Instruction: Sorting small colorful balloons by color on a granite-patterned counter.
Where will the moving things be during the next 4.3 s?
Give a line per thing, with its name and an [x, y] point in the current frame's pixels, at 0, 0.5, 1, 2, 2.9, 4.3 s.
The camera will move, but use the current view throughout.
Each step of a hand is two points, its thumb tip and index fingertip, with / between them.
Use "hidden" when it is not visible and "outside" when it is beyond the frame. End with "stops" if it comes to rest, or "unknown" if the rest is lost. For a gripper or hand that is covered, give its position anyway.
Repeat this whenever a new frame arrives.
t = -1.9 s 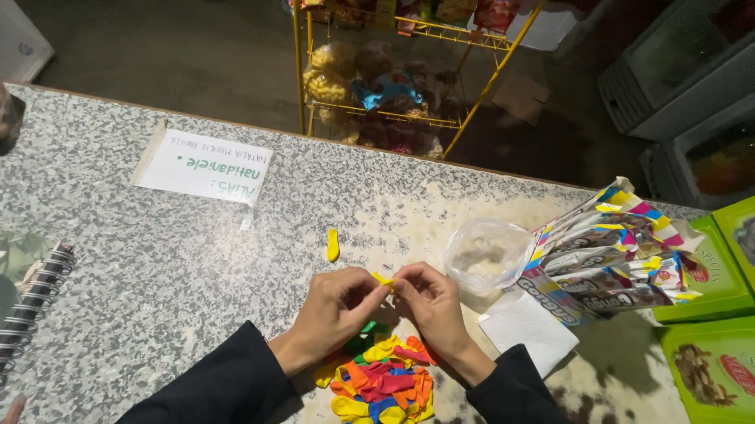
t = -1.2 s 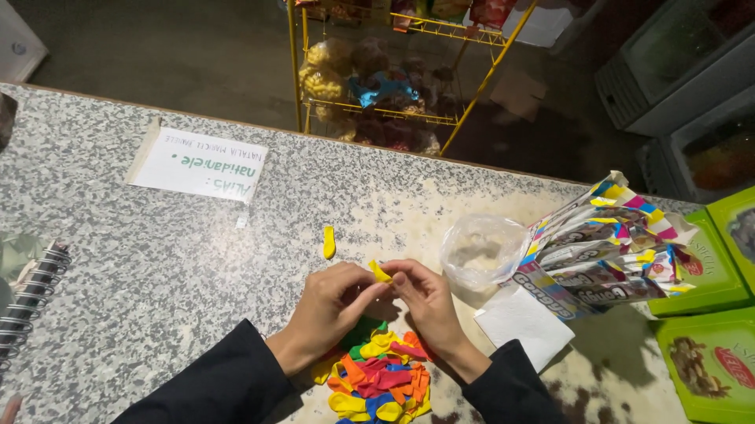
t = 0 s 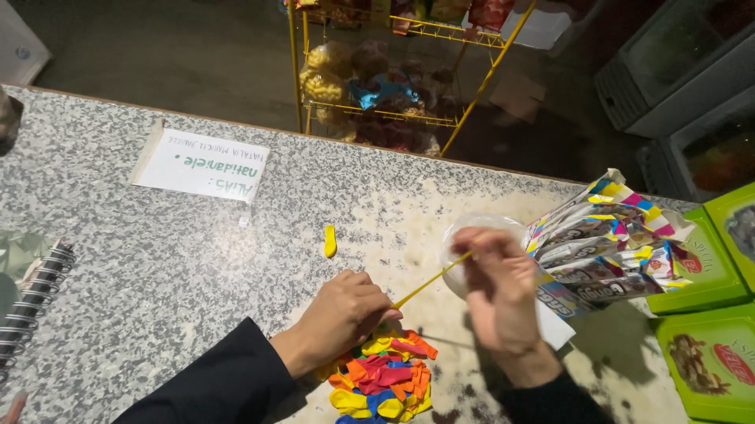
yellow balloon: [432, 280] [385, 287] [403, 275] [342, 242] stops
green balloon: [371, 323] [371, 323] [371, 323] [371, 323] [373, 330] [372, 297]
left hand: [402, 316]/[389, 321] [392, 300]/[384, 303] [395, 301]/[379, 304] [396, 361]/[364, 354] [383, 341]/[351, 341] [376, 292]/[380, 285]
right hand: [476, 246]/[476, 248] [389, 285]/[390, 285] [406, 272]/[410, 247] [346, 239]/[347, 215] [382, 326]/[385, 327] [397, 353]/[400, 340]

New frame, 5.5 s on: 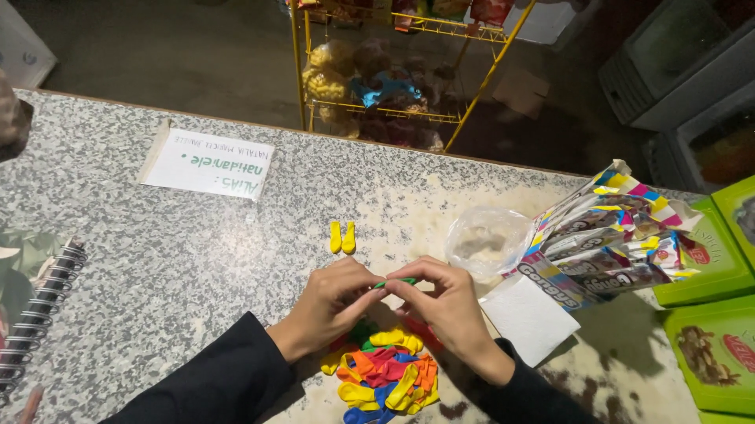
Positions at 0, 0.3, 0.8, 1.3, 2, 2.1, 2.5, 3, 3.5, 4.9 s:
green balloon: [396, 283] [405, 274] [404, 279] [383, 274] [383, 284] [376, 284] [384, 281] [391, 289] [402, 267] [408, 246]
pinkish-red balloon: [417, 328] [417, 328] [417, 328] [417, 328] [417, 328] [417, 328] [417, 328] [417, 328] [417, 328] [407, 311]
left hand: [384, 293]/[390, 287] [387, 299]/[386, 304] [390, 302]/[390, 301] [376, 288]/[385, 276] [393, 305]/[382, 302] [393, 302]/[382, 305] [391, 301]/[382, 310] [381, 291]/[382, 301] [394, 294]/[380, 275] [388, 306]/[389, 293]
right hand: [387, 287]/[384, 283] [405, 271]/[401, 276] [392, 290]/[384, 269] [383, 292]/[379, 274] [386, 292]/[377, 276] [387, 295]/[372, 276] [385, 294]/[380, 285] [392, 286]/[382, 284] [407, 267]/[405, 255] [407, 307]/[408, 309]

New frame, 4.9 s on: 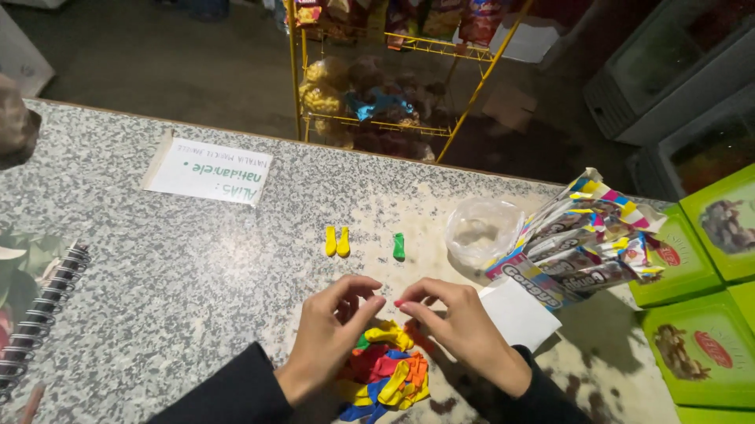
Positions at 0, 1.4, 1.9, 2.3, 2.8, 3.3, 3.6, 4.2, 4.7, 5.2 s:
pinkish-red balloon: [400, 305] [383, 291] [379, 294] [387, 288] [409, 279] [395, 285] [388, 275] [356, 295] [323, 296] [323, 296]
left hand: [382, 304]/[383, 292] [367, 298]/[369, 301] [376, 300]/[381, 297] [383, 310]/[383, 291] [387, 312]/[375, 319] [369, 296]/[368, 272] [353, 280]/[360, 274] [428, 398]/[424, 359] [423, 401]/[422, 376] [339, 295]/[365, 304]
right hand: [400, 305]/[401, 308] [399, 286]/[395, 291] [370, 308]/[367, 292] [381, 294]/[378, 289] [438, 249]/[434, 246] [391, 291]/[379, 280] [395, 277]/[379, 275] [361, 300]/[347, 283] [353, 315]/[344, 296] [410, 326]/[410, 325]

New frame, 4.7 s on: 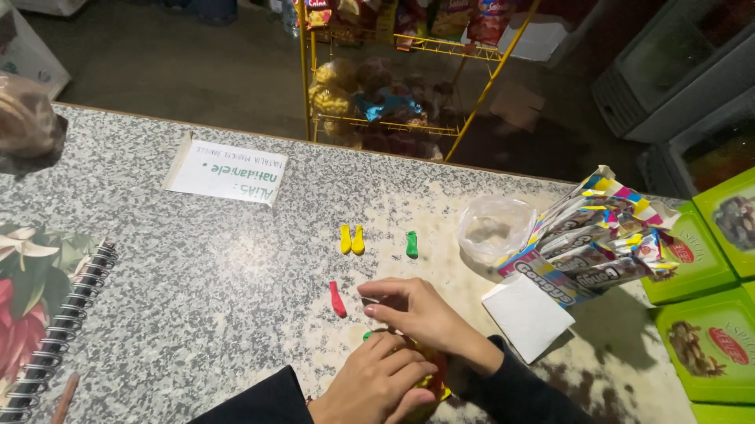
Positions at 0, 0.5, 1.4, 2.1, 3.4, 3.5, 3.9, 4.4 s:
orange balloon: [440, 336] [440, 336] [392, 298] [388, 297] [399, 304] [401, 295] [409, 296] [402, 299]
left hand: [436, 393]/[434, 369] [353, 290]/[378, 299] [388, 310]/[395, 329] [390, 308]/[390, 306] [402, 329]/[401, 326] [407, 331]/[398, 321] [406, 333]/[401, 336] [405, 325]/[387, 327]
right hand: [366, 311]/[357, 292] [421, 321]/[422, 321] [400, 316]/[396, 313] [392, 312]/[388, 301] [396, 311]/[392, 306] [396, 309]/[396, 303] [409, 296]/[408, 293] [396, 307]/[395, 302]

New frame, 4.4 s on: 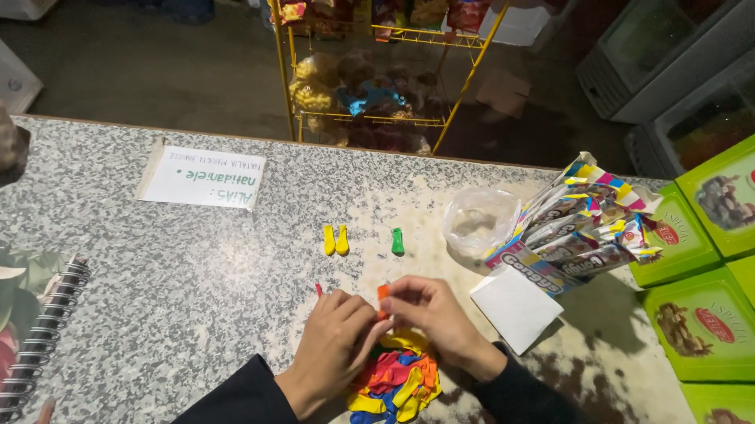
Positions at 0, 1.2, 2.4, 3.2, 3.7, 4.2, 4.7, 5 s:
orange balloon: [383, 302] [403, 281] stops
yellow balloon: hidden [398, 337] [374, 300] [375, 306] [387, 303] [397, 303] [382, 312] [396, 276]
left hand: [391, 325]/[374, 328] [365, 312]/[359, 339] [381, 321]/[379, 320] [375, 316]/[371, 320] [383, 326]/[381, 322] [390, 332]/[379, 336] [385, 322]/[371, 329] [387, 328]/[375, 313]
right hand: [382, 307]/[381, 302] [410, 342]/[415, 331] [378, 305]/[374, 294] [380, 304]/[376, 312] [377, 313]/[378, 313] [417, 274]/[412, 272] [384, 302]/[382, 305] [392, 274]/[388, 269]

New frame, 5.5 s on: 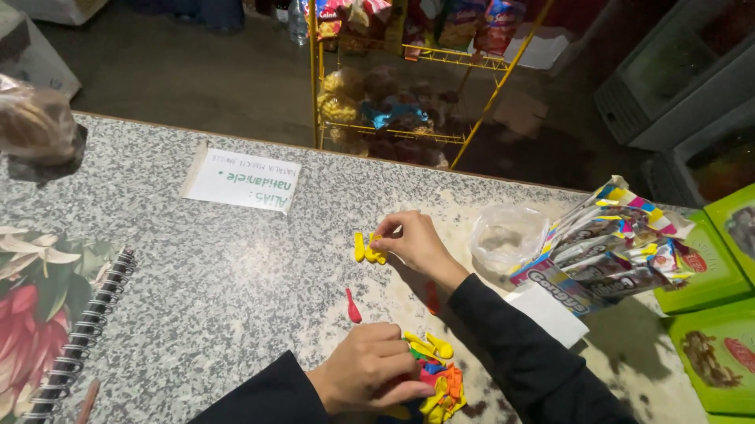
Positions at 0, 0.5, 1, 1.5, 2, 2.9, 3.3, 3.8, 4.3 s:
yellow balloon: [440, 346] [440, 346] [441, 345] [415, 317] [408, 306] [416, 309] [404, 313] [416, 316] [431, 309]
left hand: [435, 387]/[407, 377] [386, 315]/[402, 327] [388, 314]/[402, 324] [418, 335]/[410, 324] [407, 322]/[406, 318] [402, 320]/[392, 338] [407, 325]/[400, 336] [414, 334]/[410, 341] [419, 341]/[405, 349]
right hand: [369, 244]/[376, 243] [429, 307]/[430, 309] [434, 346]/[440, 342] [409, 325]/[411, 316] [408, 310]/[407, 317] [418, 295]/[420, 303] [412, 303]/[397, 314] [409, 313]/[407, 307] [450, 277]/[452, 270]

